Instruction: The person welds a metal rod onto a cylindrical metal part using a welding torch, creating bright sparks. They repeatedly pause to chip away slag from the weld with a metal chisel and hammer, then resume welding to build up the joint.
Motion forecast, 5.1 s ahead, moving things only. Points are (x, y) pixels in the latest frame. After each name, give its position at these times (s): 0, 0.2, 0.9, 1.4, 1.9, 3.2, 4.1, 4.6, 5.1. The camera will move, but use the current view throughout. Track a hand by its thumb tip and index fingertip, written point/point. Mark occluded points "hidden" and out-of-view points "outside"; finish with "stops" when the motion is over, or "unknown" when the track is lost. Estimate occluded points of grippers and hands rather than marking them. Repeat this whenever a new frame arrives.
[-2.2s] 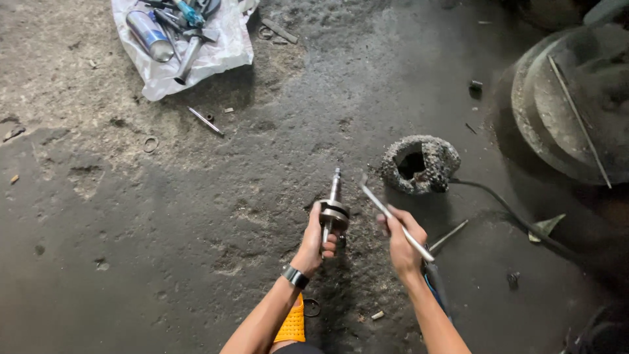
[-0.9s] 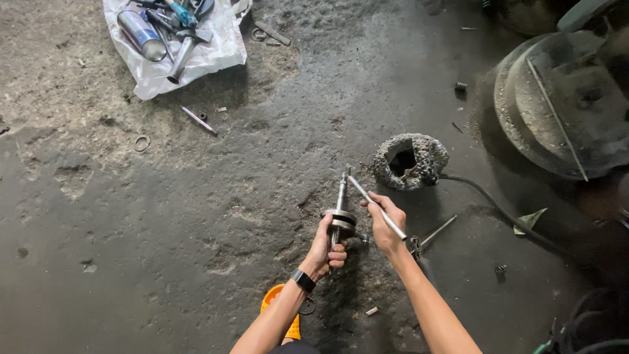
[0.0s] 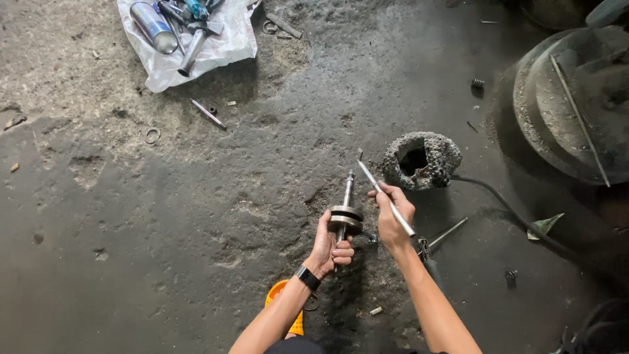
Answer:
steel crankshaft: (346, 216) (346, 216) (346, 217) (343, 214) (343, 215) (344, 219) (333, 214) (345, 229) (398, 213)
metal chipping hammer: (385, 197) (384, 195) (375, 197) (377, 194) (374, 195) (382, 194) (376, 202) (371, 262) (371, 262)
left hand: (325, 210)/(346, 238) (325, 210)/(345, 238) (331, 210)/(347, 239) (333, 209)/(344, 237) (336, 209)/(344, 238) (333, 214)/(348, 237) (314, 213)/(338, 239) (352, 243)/(343, 248) (380, 248)/(367, 221)
right hand: (379, 192)/(375, 183) (376, 191)/(372, 183) (370, 194)/(368, 186) (372, 190)/(369, 184) (372, 188)/(369, 181) (373, 190)/(370, 183) (371, 199)/(371, 187) (420, 294)/(424, 282) (422, 339)/(426, 333)

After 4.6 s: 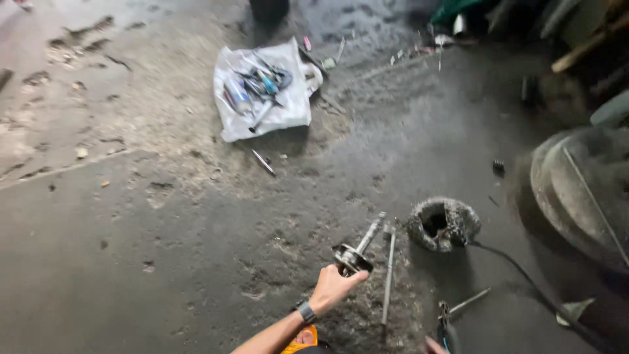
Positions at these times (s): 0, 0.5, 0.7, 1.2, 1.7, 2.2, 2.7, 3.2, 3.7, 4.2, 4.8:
steel crankshaft: (355, 257) (399, 231) (394, 231) (393, 228) (392, 225) (392, 223) (391, 222) (395, 225) (396, 226) (396, 225) (391, 229)
blue-handled welding electrode holder: (446, 333) (446, 333) (446, 333) (432, 353) outside (539, 353) (518, 343) (514, 339) (515, 339) (513, 336) (509, 335)
left hand: (361, 270)/(353, 276) (385, 263)/(374, 240) (386, 259)/(378, 240) (388, 216)/(363, 236) (391, 216)/(370, 229) (389, 214)/(360, 230) (391, 223)/(362, 234) (393, 220)/(365, 237) (397, 233)/(376, 235) (397, 232)/(369, 236) (401, 232)/(382, 238)
right hand: (433, 338)/(436, 325) outside outside outside outside (503, 350)/(520, 349) (487, 340)/(502, 338) (483, 337)/(497, 333) (483, 337)/(496, 334) (482, 334)/(494, 332) (480, 330)/(502, 327)

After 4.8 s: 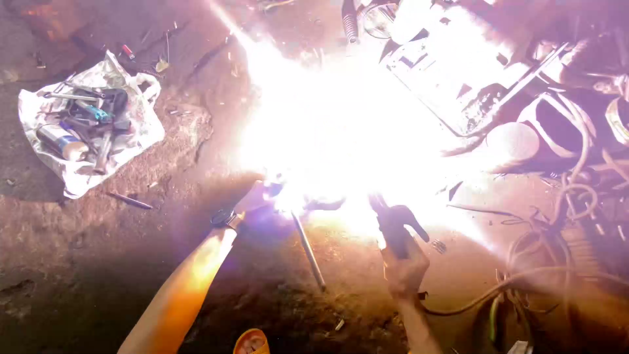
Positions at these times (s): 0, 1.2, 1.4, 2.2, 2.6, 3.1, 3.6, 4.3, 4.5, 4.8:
left hand: (294, 186)/(288, 200) (284, 179)/(275, 201) (288, 182)/(275, 204) (289, 182)/(277, 204) (290, 180)/(277, 204) (295, 192)/(286, 202) (286, 178)/(277, 206) (286, 178)/(266, 201) (290, 184)/(278, 202) (292, 186)/(279, 206)

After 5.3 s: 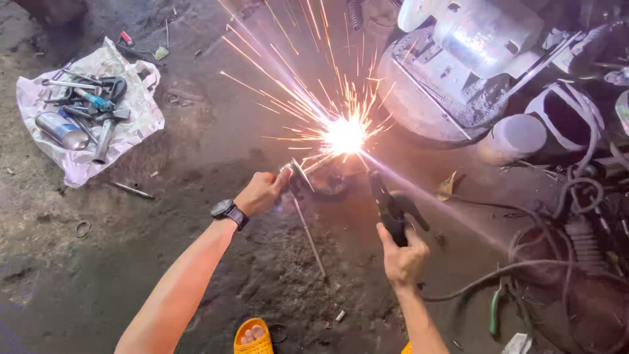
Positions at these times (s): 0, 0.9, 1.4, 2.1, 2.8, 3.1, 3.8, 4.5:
left hand: (289, 171)/(267, 197) (286, 172)/(275, 199) (284, 170)/(275, 199) (295, 182)/(283, 195) (294, 176)/(276, 198) (297, 181)/(277, 199) (292, 177)/(278, 195) (294, 176)/(287, 190)

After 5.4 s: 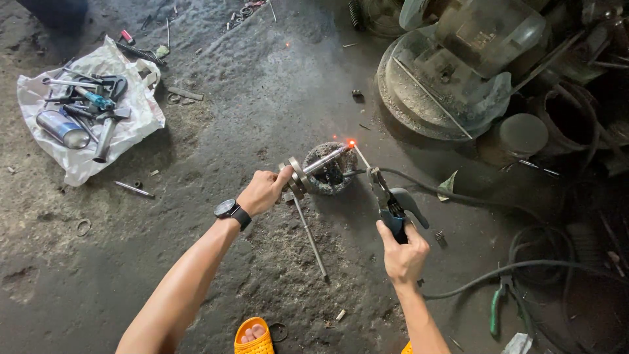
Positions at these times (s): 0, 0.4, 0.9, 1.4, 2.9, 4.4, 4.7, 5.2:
steel crankshaft: (297, 174) (299, 174) (297, 174) (299, 174) (282, 242) (288, 237) stops
metal chipping hammer: (309, 235) (309, 235) (309, 235) (309, 235) (332, 226) (310, 200) (307, 199) (304, 198)
blue-handled welding electrode holder: (390, 206) (390, 206) (393, 207) (394, 206) (374, 227) stops
left hand: (290, 169)/(271, 195) (289, 170)/(277, 195) (301, 183)/(295, 187) (294, 171)/(277, 195) (273, 240)/(283, 263) (275, 234)/(290, 257) (269, 238)/(296, 252) (269, 240)/(295, 253)
right hand: (381, 223)/(390, 220) (381, 223)/(399, 213) (383, 222)/(394, 217) (384, 222)/(395, 219) (362, 241)/(364, 234) (312, 202)/(308, 196) (309, 200)/(305, 195) (305, 199)/(302, 193)

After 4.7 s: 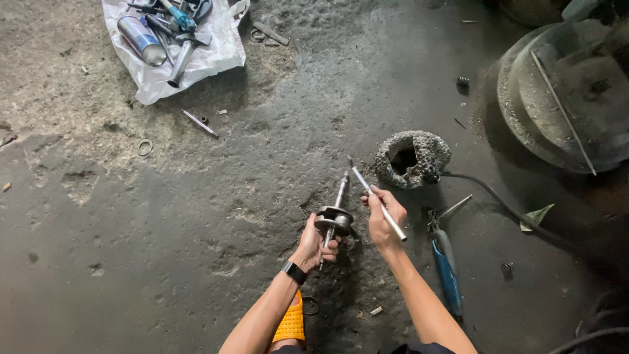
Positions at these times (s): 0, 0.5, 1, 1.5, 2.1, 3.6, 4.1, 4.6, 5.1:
steel crankshaft: (334, 217) (335, 218) (333, 216) (325, 217) (327, 216) (370, 201) (374, 196) stops
metal chipping hammer: (378, 202) (375, 199) (376, 196) (379, 199) (373, 198) (376, 268) stops
blue-handled welding electrode holder: (443, 256) (443, 256) (443, 256) (443, 256) (443, 256) outside (507, 318) (498, 311) (493, 305)
left hand: (312, 213)/(336, 237) (311, 213)/(334, 237) (311, 208)/(333, 237) (331, 216)/(325, 242) (340, 223)/(322, 237) (375, 231)/(359, 213) (376, 219)/(358, 207) stops
right hand: (372, 195)/(369, 186) (369, 192)/(367, 183) (368, 190)/(367, 181) (371, 192)/(369, 185) (367, 194)/(367, 187) outside (469, 303)/(491, 302) (462, 297)/(477, 292) (460, 293)/(475, 287)

